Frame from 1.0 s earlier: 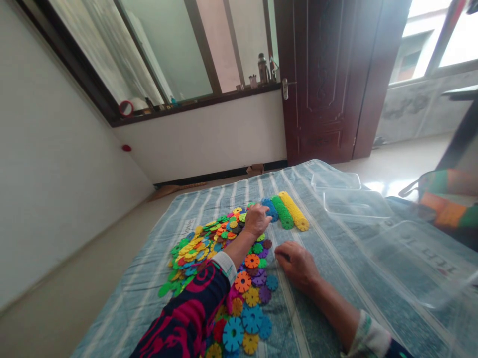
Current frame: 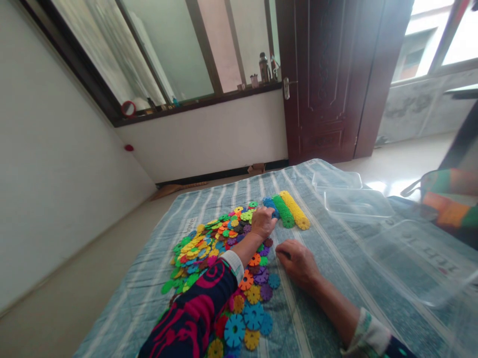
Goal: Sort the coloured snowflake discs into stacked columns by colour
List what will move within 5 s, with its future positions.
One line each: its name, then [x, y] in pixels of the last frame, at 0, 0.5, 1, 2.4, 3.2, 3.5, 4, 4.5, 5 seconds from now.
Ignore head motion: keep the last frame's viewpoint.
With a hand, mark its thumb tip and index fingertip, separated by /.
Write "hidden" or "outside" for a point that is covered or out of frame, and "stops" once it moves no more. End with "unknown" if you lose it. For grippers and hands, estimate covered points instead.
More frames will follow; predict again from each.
blue snowflake disc: hidden hidden hidden [218, 257] [270, 211] [271, 212] [274, 215] [275, 219] [275, 219]
left hand: [275, 220]/[275, 214] [237, 232]/[237, 236] [211, 271]/[215, 262] [219, 257]/[217, 262] [270, 215]/[272, 220] [270, 217]/[270, 216] [274, 221]/[273, 216] [267, 221]/[269, 218] [217, 273]/[221, 272]

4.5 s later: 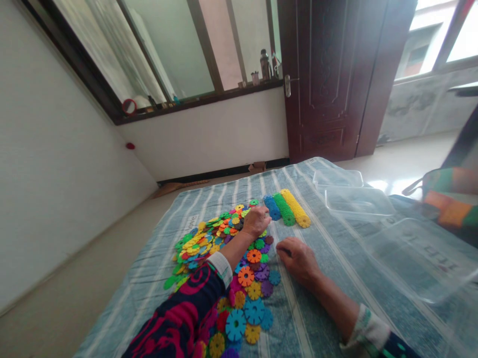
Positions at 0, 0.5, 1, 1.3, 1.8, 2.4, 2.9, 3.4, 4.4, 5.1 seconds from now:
blue snowflake disc: hidden hidden hidden hidden hidden hidden [225, 247] [270, 211] [276, 214] [278, 218]
left hand: [268, 218]/[270, 215] [218, 269]/[222, 268] [210, 314]/[215, 303] [202, 293]/[207, 294] [213, 287]/[218, 278] [217, 282]/[220, 277] [225, 245]/[229, 251] [270, 213]/[271, 219] [277, 220]/[273, 214] [255, 233]/[254, 234]

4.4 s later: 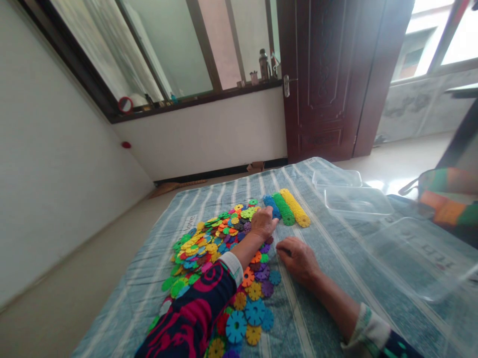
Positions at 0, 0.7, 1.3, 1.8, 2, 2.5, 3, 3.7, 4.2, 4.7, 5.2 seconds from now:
blue snowflake disc: hidden hidden hidden hidden hidden hidden hidden [236, 247] [274, 215] [275, 217] [275, 219]
left hand: [276, 220]/[272, 214] [254, 234]/[253, 235] [221, 275]/[224, 272] [205, 269]/[208, 271] [184, 260]/[187, 259] [187, 263]/[186, 255] [190, 264]/[190, 253] stops
right hand: [281, 250]/[278, 256] [282, 251]/[279, 257] [283, 253]/[280, 257] [284, 255]/[282, 256] [281, 258]/[281, 259] [239, 284]/[242, 278] [231, 289]/[235, 281] [246, 244]/[249, 252] [281, 213]/[286, 221] unknown

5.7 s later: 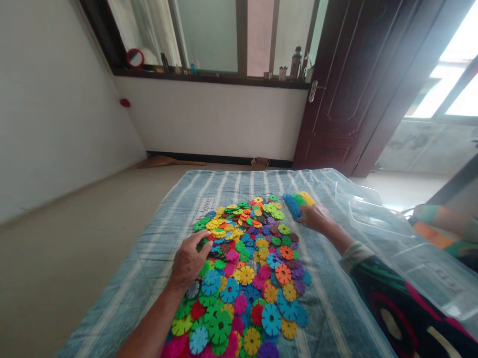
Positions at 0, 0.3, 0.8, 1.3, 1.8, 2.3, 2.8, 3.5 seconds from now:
blue snowflake disc: hidden hidden hidden [249, 299] [250, 286] [293, 211] [299, 215] [300, 218]
right hand: [300, 219]/[301, 216] [294, 225]/[295, 223] [252, 308]/[251, 296] [257, 312]/[251, 302] [256, 274]/[256, 273] [296, 217]/[296, 218] [302, 216]/[301, 216] [304, 220]/[301, 219]

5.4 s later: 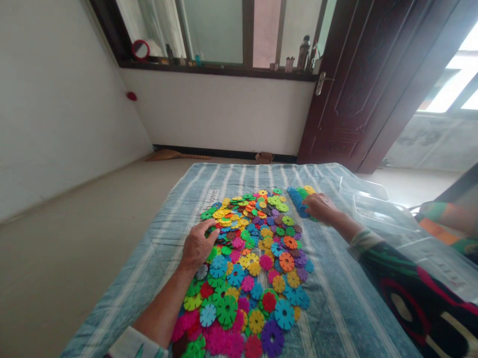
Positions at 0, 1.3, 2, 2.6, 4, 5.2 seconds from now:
blue snowflake disc: hidden hidden hidden [247, 289] [303, 212] [306, 217]
right hand: [306, 210]/[306, 211] [238, 261]/[240, 257] [257, 272]/[254, 269] [249, 292]/[250, 294] [305, 216]/[298, 211] [257, 285]/[254, 283]

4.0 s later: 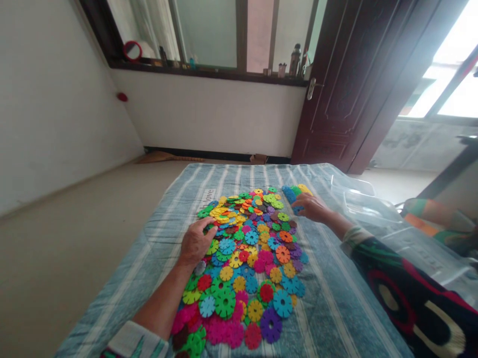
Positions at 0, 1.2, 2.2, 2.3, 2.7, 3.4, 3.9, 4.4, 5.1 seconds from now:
blue snowflake disc: hidden hidden [243, 247] [250, 237] [299, 208] [298, 211] [299, 211] [300, 214] [300, 214]
right hand: [300, 213]/[292, 208] [254, 278]/[252, 276] [246, 252]/[248, 258] [257, 236]/[258, 245] [298, 203]/[301, 210] [299, 212]/[292, 210] [300, 213]/[295, 212] [275, 232]/[271, 238] [235, 251]/[236, 256]

